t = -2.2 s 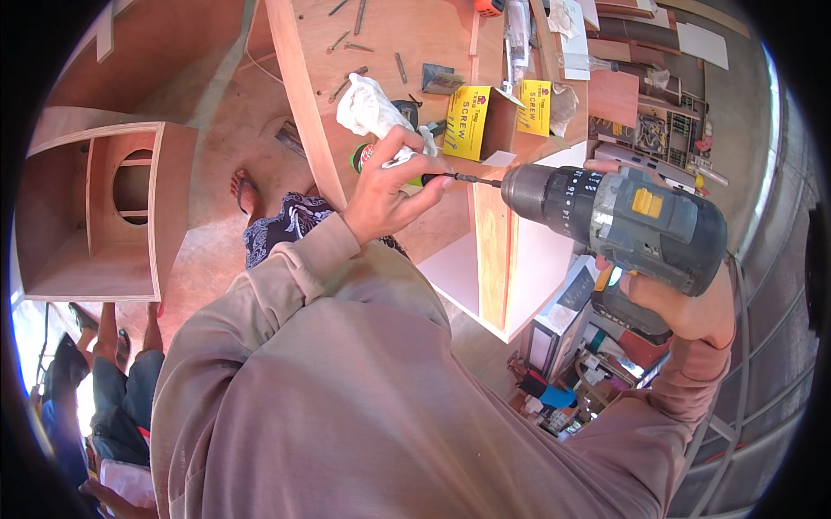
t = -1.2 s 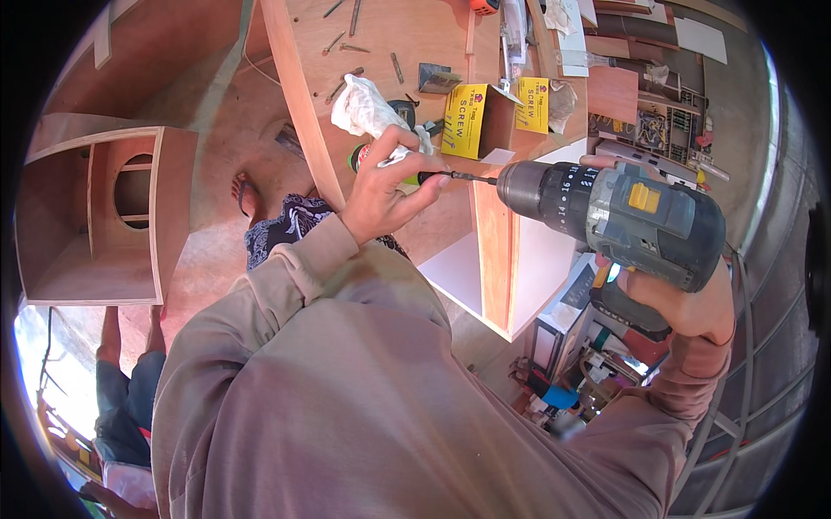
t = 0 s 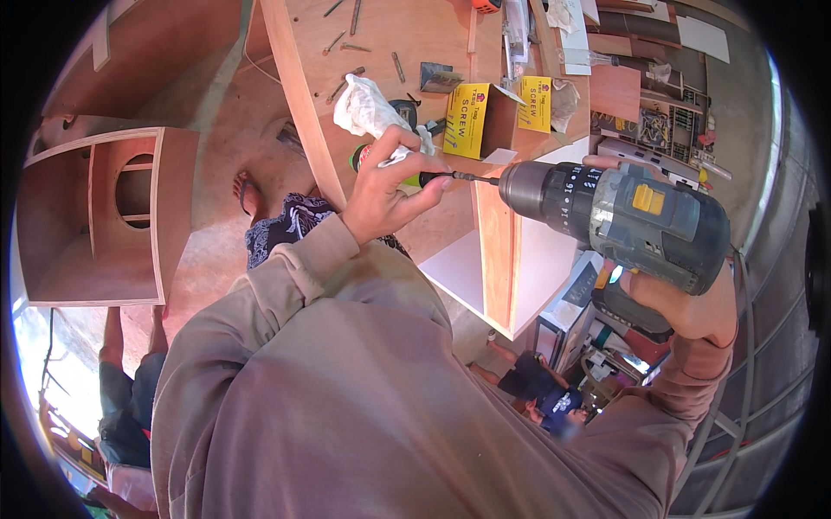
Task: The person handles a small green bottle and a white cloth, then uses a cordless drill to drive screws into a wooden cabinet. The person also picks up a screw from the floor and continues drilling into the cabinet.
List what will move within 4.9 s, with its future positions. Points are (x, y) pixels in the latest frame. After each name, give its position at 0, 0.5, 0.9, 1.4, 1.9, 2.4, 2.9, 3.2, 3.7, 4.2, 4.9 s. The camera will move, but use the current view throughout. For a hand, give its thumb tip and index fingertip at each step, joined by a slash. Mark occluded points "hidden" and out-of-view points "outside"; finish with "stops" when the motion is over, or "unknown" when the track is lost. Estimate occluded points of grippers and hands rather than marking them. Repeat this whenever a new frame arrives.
grey and yellow cordless drill: (630, 219) (630, 220) (630, 218) (630, 215) (602, 227) (641, 240) (552, 234) (513, 216) (499, 196) (472, 185) (449, 170)
small green bottle with black cap: (388, 166) (388, 166) (388, 166) (387, 166) (384, 165) (393, 189) stops
white cloth: (369, 112) (370, 111) (368, 111) (369, 111) (372, 110) (364, 115) (353, 119) (384, 159) (316, 172) (390, 91) (427, 32)
left hand: (442, 186)/(441, 169) (442, 186)/(441, 171) (441, 185)/(441, 170) (442, 185)/(442, 169) (446, 183)/(448, 169) (403, 183)/(412, 160) (327, 175)/(342, 149) (333, 191)/(357, 168) (268, 176)/(272, 150) (338, 60)/(342, 56) outside
right hand: (630, 284)/(617, 248) (629, 288)/(616, 248) (627, 290)/(614, 256) (629, 292)/(623, 263) (626, 285)/(617, 198) (629, 286)/(634, 221) (526, 246)/(559, 206) (486, 223)/(523, 188) (472, 199)/(513, 173) (449, 184)/(485, 167) (423, 180)/(430, 171)

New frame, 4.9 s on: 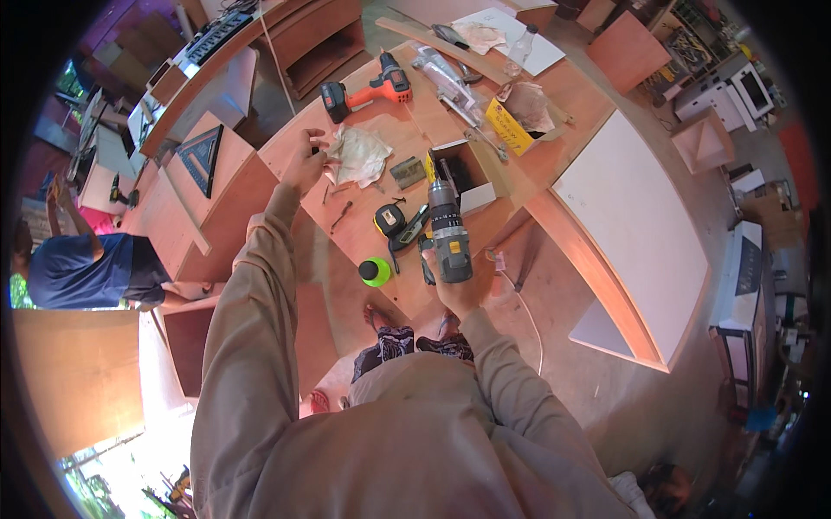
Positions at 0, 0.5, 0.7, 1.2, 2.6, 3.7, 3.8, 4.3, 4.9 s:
grey and yellow cordless drill: (448, 236) (453, 235) (480, 229) hidden (460, 224) (504, 369) (504, 370) (485, 388) (453, 381)
white cloth: (360, 156) (347, 172) stops
black screw: hidden hidden (389, 310) (389, 310) hidden (386, 304) (384, 301) (377, 287) (374, 282)
left hand: (321, 156)/(324, 128) (269, 257)/(261, 250) (334, 345)/(331, 343) (397, 319)/(395, 325) (346, 364)/(346, 359) (374, 301)/(393, 303) (380, 300)/(398, 303) (382, 290)/(399, 292) (386, 287)/(398, 289)
right hand: (425, 255)/(435, 245) (424, 257)/(431, 250) (449, 256)/(450, 249) (456, 313)/(465, 303) (448, 247)/(453, 223) (490, 400)/(495, 327) (486, 403)/(494, 331) (481, 398)/(474, 338) (439, 408)/(454, 328)

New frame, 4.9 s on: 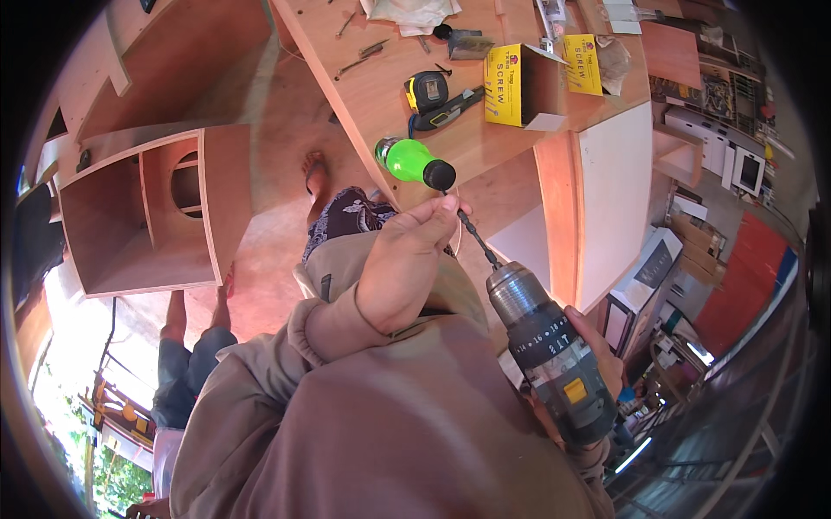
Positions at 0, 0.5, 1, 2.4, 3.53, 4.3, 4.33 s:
grey and yellow cordless drill: (554, 363) (563, 362) (568, 360) (591, 345) (619, 322) (621, 330) (620, 322)
left hand: (450, 202)/(467, 210) (450, 202)/(465, 210) (449, 203)/(465, 208) (429, 227)/(410, 187) (456, 208)/(458, 200) unknown
right hand: (521, 381)/(567, 309) (521, 392)/(569, 314) (530, 389)/(573, 313) (546, 377)/(593, 278) (596, 373)/(611, 266) (587, 383)/(610, 270) (589, 381)/(610, 269)

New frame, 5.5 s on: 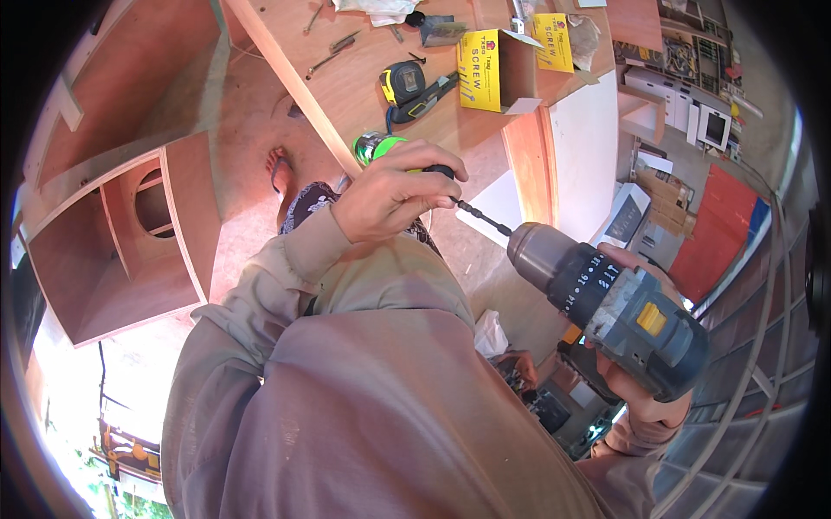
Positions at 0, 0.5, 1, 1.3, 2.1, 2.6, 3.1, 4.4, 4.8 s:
grey and yellow cordless drill: (619, 314) (619, 314) (613, 317) (642, 329) (506, 144) (534, 162) stops
small green bottle with black cap: (391, 152) (392, 151) (391, 152) (395, 153) (424, 175) (467, 190) (485, 222) (519, 261) (489, 245)
black screw: (453, 199) (453, 199) (450, 201) (450, 200) (482, 196) (505, 195) (575, 259) hidden hidden
left hand: (444, 206)/(446, 197) (445, 205)/(447, 197) (445, 207)/(449, 195) (443, 201)/(457, 173) (455, 171)/(447, 143) (487, 195)/(496, 156) (502, 235)/(560, 210) (537, 297)/(542, 214) (519, 270)/(511, 203)
right hand: (589, 365)/(608, 254) (593, 364)/(607, 265) (578, 370)/(603, 267) (612, 359)/(639, 258) (448, 164)/(520, 113) (510, 183)/(546, 155) (590, 254)/(572, 271) (566, 281)/(573, 245) (527, 265)/(528, 241)

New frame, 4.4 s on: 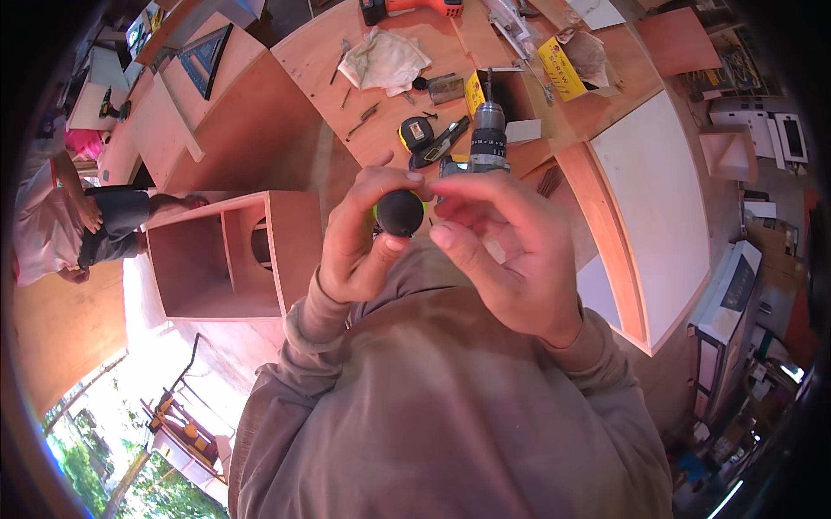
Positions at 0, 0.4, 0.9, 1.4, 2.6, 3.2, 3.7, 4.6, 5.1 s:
small green bottle with black cap: (392, 214) (398, 218) (391, 212) (408, 194) (369, 152) (370, 157) (371, 160) (554, 446) (510, 427)
white cloth: (384, 61) (384, 61) (384, 61) (384, 61) (384, 61) (364, 52) (460, 227) (532, 483) (513, 468)
left hand: (408, 246)/(409, 173) (423, 237)/(417, 183) (406, 225)/(410, 181) (387, 186)/(374, 153) (381, 165)/(386, 150) (381, 168)/(386, 156) (395, 166)/(387, 158) (548, 463)/(561, 421) (560, 446)/(547, 412)
right hand: (441, 228)/(446, 193) (423, 228)/(432, 210) (425, 219)/(420, 205) (493, 219)/(504, 206) (389, 85)/(384, 74) (359, 57)/(364, 50) (574, 204)/(579, 191) (558, 456)/(565, 444) (548, 439)/(554, 434)

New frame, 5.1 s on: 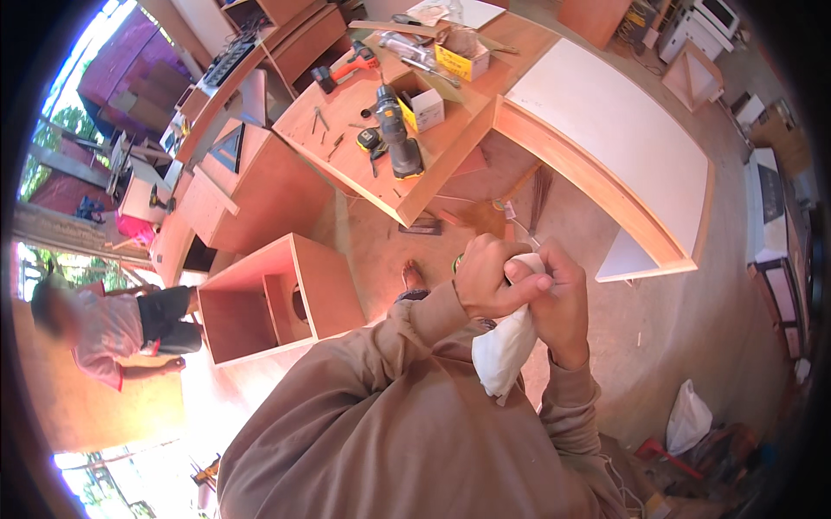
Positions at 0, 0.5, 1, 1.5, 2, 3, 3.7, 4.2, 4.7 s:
small green bottle with black cap: (461, 266) (362, 256) (255, 157) (274, 120) (282, 103) stops
white cloth: (505, 343) (405, 269) (334, 163) (334, 149) (283, 138) (289, 135) (288, 134) (281, 138) (288, 141)
long metal drill bit: (322, 118) (322, 118) (322, 118) (325, 110) (287, 102) stops
left hand: (549, 287)/(525, 272) (352, 235)/(376, 251) (236, 156)/(269, 168) (284, 119)/(284, 115) (289, 107)/(294, 97) stops
right hand: (510, 263)/(534, 277) (393, 194)/(403, 204) (317, 130)/(327, 127) (328, 117)/(334, 117) (285, 106)/(294, 112) (285, 107)/(292, 114) (285, 105)/(294, 113) (286, 106)/(294, 113) (287, 107)/(292, 124)

